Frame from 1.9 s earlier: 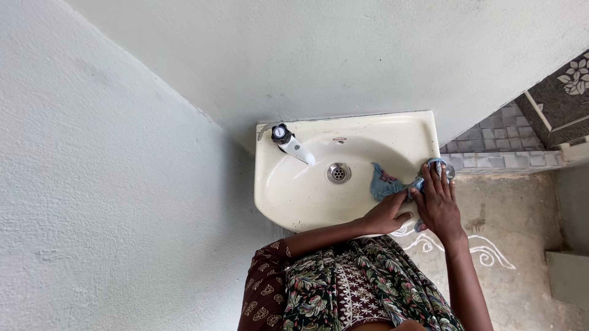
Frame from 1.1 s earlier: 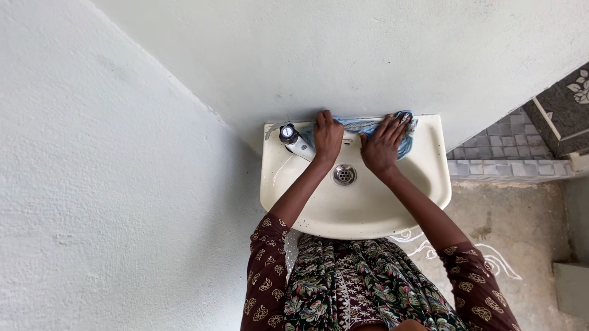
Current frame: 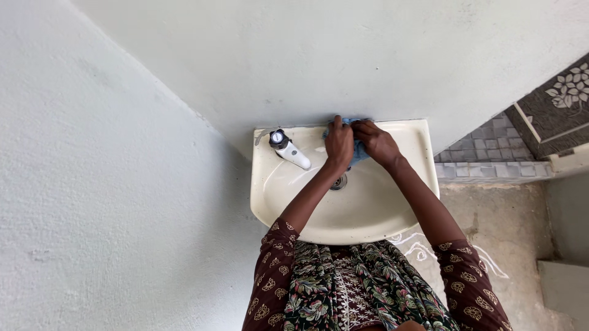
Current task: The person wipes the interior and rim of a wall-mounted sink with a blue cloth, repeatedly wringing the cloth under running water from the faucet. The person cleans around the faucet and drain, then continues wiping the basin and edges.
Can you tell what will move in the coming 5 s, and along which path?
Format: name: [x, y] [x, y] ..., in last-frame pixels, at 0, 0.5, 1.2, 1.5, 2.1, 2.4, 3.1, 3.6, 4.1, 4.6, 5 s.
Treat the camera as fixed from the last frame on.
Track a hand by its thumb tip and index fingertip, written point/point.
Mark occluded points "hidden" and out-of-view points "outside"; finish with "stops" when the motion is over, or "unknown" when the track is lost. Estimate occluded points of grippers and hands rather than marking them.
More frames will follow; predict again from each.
blue cloth: [353, 140] [417, 145] [407, 159] [408, 145] [405, 172] [368, 135] [357, 142] [385, 150] [305, 144] [351, 138] [370, 138]
left hand: [347, 133]/[346, 134] [411, 134]/[418, 127] [400, 156]/[406, 145] [399, 141]/[406, 133] [397, 167]/[404, 158] [352, 149]/[353, 138] [358, 157]/[357, 139] [378, 161]/[382, 143] [313, 177]/[302, 153] [358, 164]/[351, 141] [357, 154]/[361, 139]
right hand: [364, 140]/[353, 133] [436, 145]/[425, 132] [418, 163]/[414, 148] [415, 150]/[411, 140] [411, 185]/[411, 163] [372, 160]/[364, 135] [370, 162]/[361, 141] [389, 171]/[393, 146] [315, 168]/[304, 148] [362, 157]/[357, 140] [369, 161]/[370, 138]

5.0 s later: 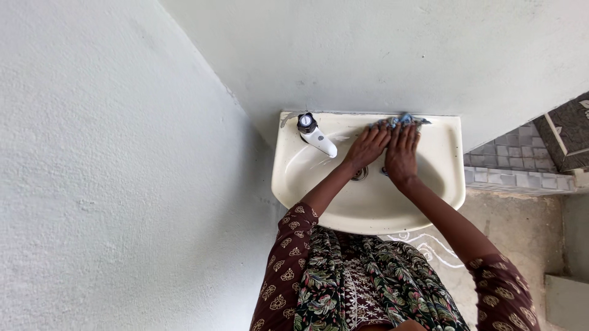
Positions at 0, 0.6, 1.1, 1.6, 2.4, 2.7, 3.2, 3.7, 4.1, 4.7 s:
blue cloth: [398, 125] [356, 125] [387, 173] [298, 181] [286, 157] [301, 203] [400, 213] [314, 206] [398, 210] [469, 159]
left hand: [381, 141]/[388, 126] [350, 145]/[345, 124] [367, 175]/[367, 171] [298, 193]/[293, 184] [270, 160]/[270, 154] [300, 217]/[299, 214] [395, 232]/[393, 216] [303, 218]/[302, 206] [385, 232]/[383, 221] [434, 185]/[447, 166]
right hand: [393, 148]/[398, 125] [365, 148]/[357, 125] [385, 195]/[378, 176] [305, 208]/[300, 188] [272, 192]/[273, 157] [320, 234]/[304, 216] [401, 235]/[405, 218] [308, 223]/[304, 197] [390, 229]/[390, 208] [458, 169]/[457, 148]

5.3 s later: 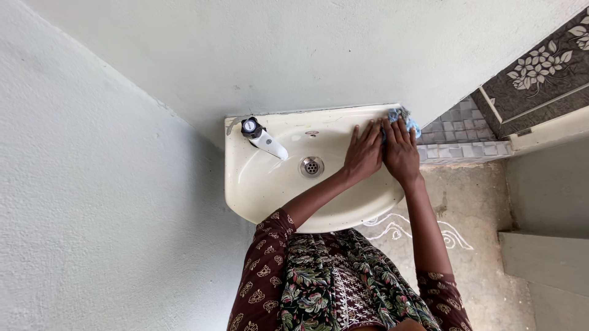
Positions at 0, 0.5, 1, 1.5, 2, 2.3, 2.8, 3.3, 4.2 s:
blue cloth: [398, 123] [403, 175] [395, 115] [405, 167] [401, 188] [406, 163] [349, 127] [295, 129] [310, 129]
left hand: [381, 149]/[381, 125] [398, 192]/[404, 171] [385, 132]/[392, 111] [402, 182]/[416, 164] [384, 216]/[394, 188] [371, 187]/[379, 158] [337, 173]/[319, 145] [323, 182]/[294, 159] [306, 149]/[303, 134]
right hand: [388, 140]/[388, 119] [405, 187]/[417, 164] [395, 125]/[400, 115] [410, 175]/[401, 175] [385, 195]/[413, 184] [378, 168]/[397, 147] [323, 148]/[320, 127] [291, 162]/[273, 147] [319, 134]/[307, 121]

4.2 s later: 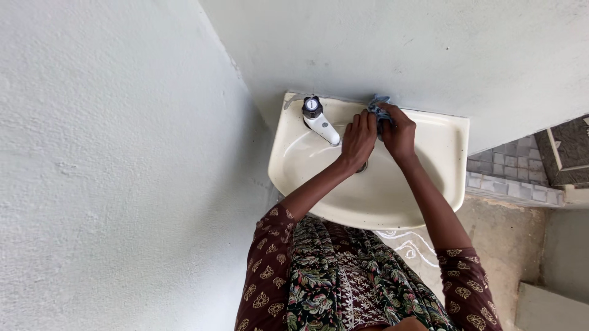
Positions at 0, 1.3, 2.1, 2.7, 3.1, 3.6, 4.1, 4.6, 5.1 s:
blue cloth: [380, 114] [307, 114] [316, 142] [309, 134] [331, 156] [347, 136] [320, 134] [344, 145] [334, 158]
left hand: [367, 133]/[370, 118] [309, 118]/[306, 111] [313, 134]/[307, 136] [312, 140]/[310, 131] [333, 148]/[331, 143] [336, 161]/[336, 156] [308, 155]/[316, 151] [351, 171]/[346, 161] [336, 166]/[338, 164]
right hand: [388, 121]/[382, 104] [327, 137]/[325, 125] [317, 132]/[322, 138] [315, 143]/[323, 134] [326, 152]/[324, 152] [362, 132]/[358, 115] [301, 145]/[308, 144] [343, 141]/[331, 135] [333, 176]/[333, 140]

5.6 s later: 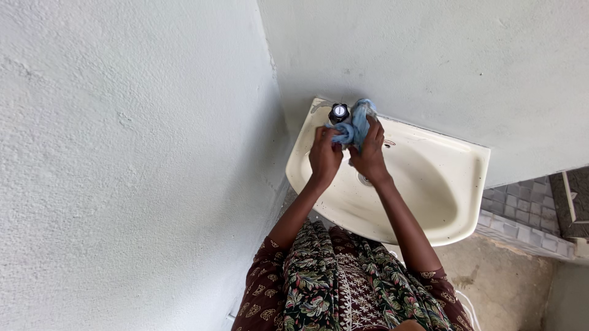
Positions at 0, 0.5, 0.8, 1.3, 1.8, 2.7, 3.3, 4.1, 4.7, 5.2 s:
blue cloth: [355, 128] [347, 133] [347, 140] [343, 133] [343, 141] [349, 141] [355, 153] [359, 163] [354, 137] [345, 143]
left hand: [337, 144]/[336, 133] [341, 141]/[336, 139] [336, 141]/[334, 137] [333, 152]/[341, 148] [337, 140]/[346, 146] [341, 140]/[348, 144] [355, 142]/[354, 151] [360, 154]/[360, 160] [352, 143]/[344, 139] [344, 151]/[339, 140]
right hand: [353, 147]/[368, 116] [341, 144]/[356, 135] [347, 152]/[346, 152] [343, 148]/[351, 127] [340, 148]/[350, 136] [342, 153]/[361, 154] [350, 168]/[359, 163] [352, 169]/[358, 150] [362, 149]/[364, 126] [361, 144]/[348, 138]

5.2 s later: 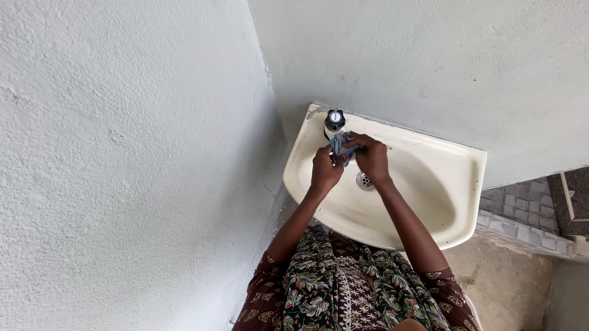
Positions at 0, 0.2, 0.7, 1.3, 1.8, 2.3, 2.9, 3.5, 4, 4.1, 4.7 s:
blue cloth: [342, 148] [343, 145] [334, 141] [344, 145] [334, 145] [347, 154] [347, 162] [353, 172] [347, 172] [350, 181] [353, 143]
left hand: [341, 156]/[336, 145] [343, 153]/[338, 150] [338, 156]/[337, 151] [342, 150]/[334, 144] [340, 162]/[344, 160] [345, 159]/[339, 157] [351, 173]/[348, 160] [355, 178]/[351, 169] [350, 183]/[349, 171] [349, 188]/[350, 178] [333, 149]/[337, 147]
right hand: [358, 149]/[345, 143] [361, 144]/[353, 138] [331, 145]/[351, 134] [342, 137]/[340, 138] [340, 145]/[349, 138] [346, 147]/[344, 148] [342, 154]/[353, 150] [348, 166]/[348, 162] [346, 167]/[356, 165] [351, 181]/[354, 174] [334, 161]/[351, 135]

